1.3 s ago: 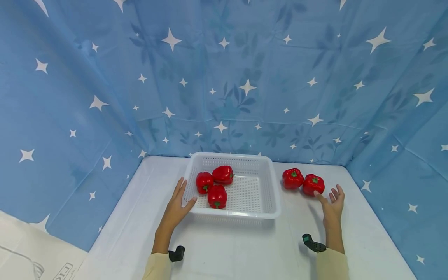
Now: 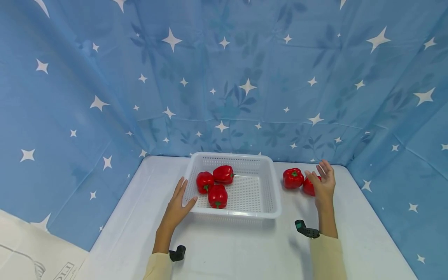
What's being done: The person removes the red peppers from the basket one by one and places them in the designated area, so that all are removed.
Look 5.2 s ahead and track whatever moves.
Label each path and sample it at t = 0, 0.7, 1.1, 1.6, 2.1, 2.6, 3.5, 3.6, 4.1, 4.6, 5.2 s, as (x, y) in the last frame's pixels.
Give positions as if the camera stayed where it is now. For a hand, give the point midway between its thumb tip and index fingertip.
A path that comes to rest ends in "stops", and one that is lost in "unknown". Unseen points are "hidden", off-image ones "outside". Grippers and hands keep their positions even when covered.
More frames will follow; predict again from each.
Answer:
right hand: (319, 166) (290, 161) (279, 159) (263, 161) (252, 162) (242, 166) (233, 169) (234, 169) (230, 171) stops

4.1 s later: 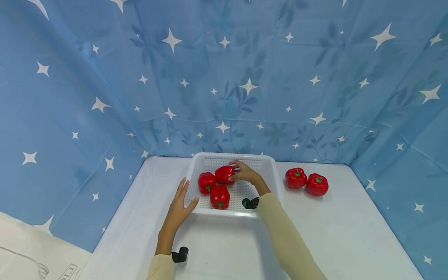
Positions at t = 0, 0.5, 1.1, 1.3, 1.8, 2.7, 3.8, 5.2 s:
red bell pepper: (225, 175) (226, 175) (226, 175) (226, 175) (228, 175) (231, 173) (235, 168) (263, 153)
right hand: (232, 172) (231, 173) (231, 174) (232, 174) (233, 175) (235, 170) (238, 165) (270, 149)

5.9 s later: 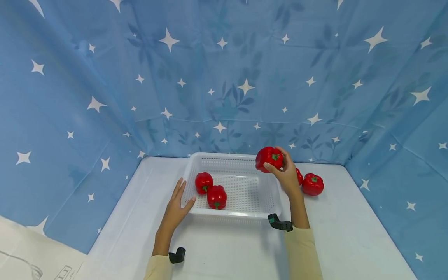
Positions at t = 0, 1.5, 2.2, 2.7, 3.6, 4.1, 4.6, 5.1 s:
red bell pepper: (269, 159) (294, 176) (296, 186) (296, 192) (297, 196) stops
right hand: (275, 156) (298, 172) (300, 183) (301, 188) (301, 193) stops

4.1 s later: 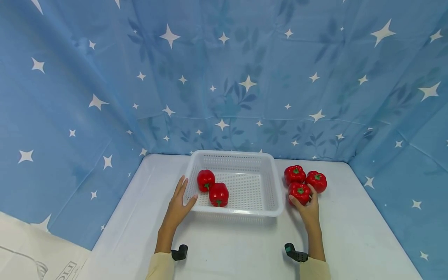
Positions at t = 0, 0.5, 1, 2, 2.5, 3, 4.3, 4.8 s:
right hand: (304, 191) (304, 192) (304, 191) (304, 192) (307, 191) (310, 184) (272, 168) (250, 165)

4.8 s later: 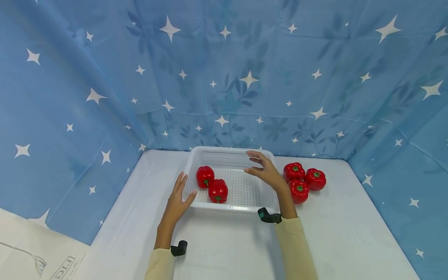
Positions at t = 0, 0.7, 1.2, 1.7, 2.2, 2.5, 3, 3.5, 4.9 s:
right hand: (250, 162) (235, 161) (228, 173) (224, 180) (222, 184) (221, 185) (220, 187) (220, 189) (221, 191)

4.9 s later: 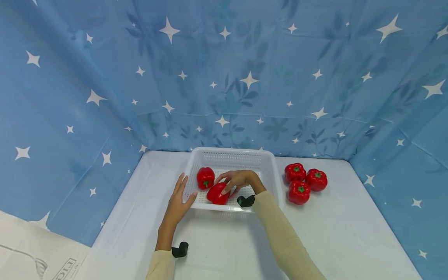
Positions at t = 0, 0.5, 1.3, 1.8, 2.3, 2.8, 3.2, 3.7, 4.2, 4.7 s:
red bell pepper: (218, 194) (220, 194) (225, 186) (229, 175) (238, 162) (250, 158) (263, 159) (277, 162) (300, 168) (322, 174)
right hand: (222, 192) (222, 190) (227, 181) (234, 171) (245, 159) (256, 157) (267, 159) (281, 162) (304, 166) (326, 174)

